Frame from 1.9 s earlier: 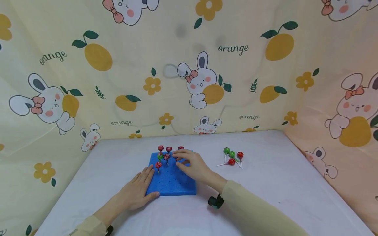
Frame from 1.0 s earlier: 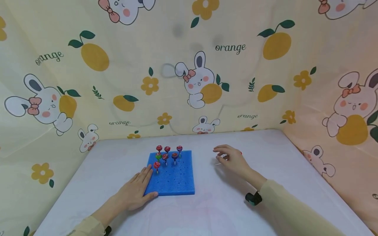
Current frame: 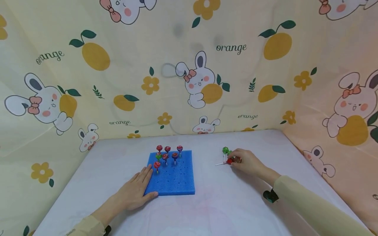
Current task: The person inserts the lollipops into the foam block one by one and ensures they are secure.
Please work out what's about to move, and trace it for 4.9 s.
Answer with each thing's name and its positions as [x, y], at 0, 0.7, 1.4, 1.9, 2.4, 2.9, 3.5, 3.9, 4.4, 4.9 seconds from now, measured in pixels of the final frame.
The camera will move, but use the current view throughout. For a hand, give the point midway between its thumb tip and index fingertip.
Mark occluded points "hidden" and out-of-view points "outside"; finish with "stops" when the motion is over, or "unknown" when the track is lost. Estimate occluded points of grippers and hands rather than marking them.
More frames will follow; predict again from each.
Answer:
red lollipop: [230, 161] [229, 160] [230, 160] [224, 157] [215, 155] [204, 155] [190, 158] [182, 160] [173, 160] [167, 160]
right hand: [233, 161] [232, 161] [233, 161] [226, 157] [217, 155] [205, 155] [192, 158] [184, 158] [174, 159] [169, 160]

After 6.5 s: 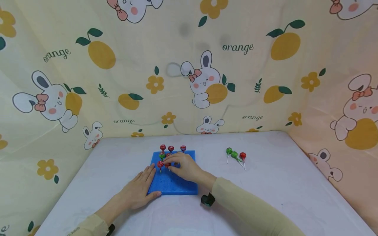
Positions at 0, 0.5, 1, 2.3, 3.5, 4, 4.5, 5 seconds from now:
right hand: [169, 166] [170, 165] [180, 162] [231, 154] [244, 153] stops

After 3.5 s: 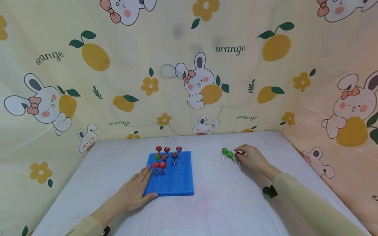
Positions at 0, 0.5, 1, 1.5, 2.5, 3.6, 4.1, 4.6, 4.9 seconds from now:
red lollipop: [238, 154] [237, 155] [238, 155] [240, 153] [234, 152] [210, 151] [199, 152] [188, 155] [182, 158]
right hand: [239, 153] [240, 154] [240, 154] [240, 153] [235, 151] [212, 151] [201, 152] [190, 155] [185, 158]

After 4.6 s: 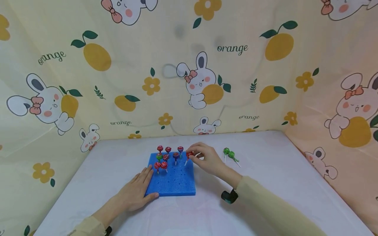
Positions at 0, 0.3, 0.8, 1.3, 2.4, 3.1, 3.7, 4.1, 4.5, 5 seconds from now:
red lollipop: [190, 155] [184, 158] [178, 161] [176, 161] [172, 165] stops
right hand: [191, 155] [186, 158] [180, 161] [177, 162] [175, 166] [177, 164] [192, 161] [207, 159] [220, 157] [231, 156]

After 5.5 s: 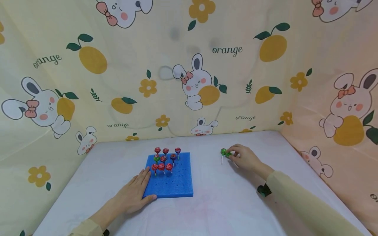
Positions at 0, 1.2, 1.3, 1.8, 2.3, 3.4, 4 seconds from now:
green lollipop: [228, 155] [228, 154] [228, 154] [230, 153] [225, 155] [201, 160] [187, 167]
right hand: [231, 155] [231, 155] [232, 155] [231, 154] [226, 154] [202, 160] [187, 166]

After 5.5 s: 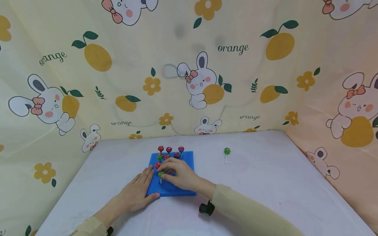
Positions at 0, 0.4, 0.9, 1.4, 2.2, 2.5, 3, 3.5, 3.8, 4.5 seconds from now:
right hand: [163, 174] [161, 174] [160, 176] [160, 177] [162, 175] [168, 171] [183, 164] [198, 157] [209, 154] [232, 146]

